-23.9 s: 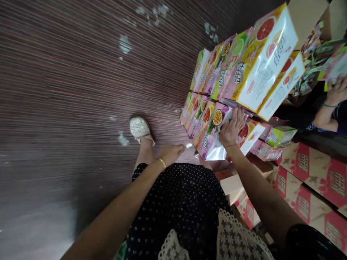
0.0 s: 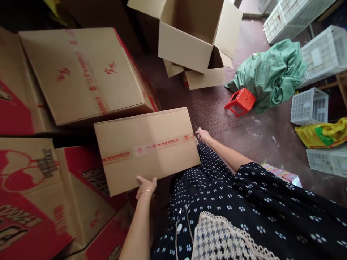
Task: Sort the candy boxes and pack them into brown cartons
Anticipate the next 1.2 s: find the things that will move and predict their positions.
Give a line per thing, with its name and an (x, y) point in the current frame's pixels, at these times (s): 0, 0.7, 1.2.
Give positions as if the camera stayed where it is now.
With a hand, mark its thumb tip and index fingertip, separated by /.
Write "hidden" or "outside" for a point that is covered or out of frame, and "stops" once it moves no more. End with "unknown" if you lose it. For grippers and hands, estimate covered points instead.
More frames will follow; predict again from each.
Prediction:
taped brown carton with red print: (146, 150) (152, 139) (152, 139)
left hand: (156, 174)/(141, 177) (185, 125)/(191, 126) (189, 125)/(190, 128)

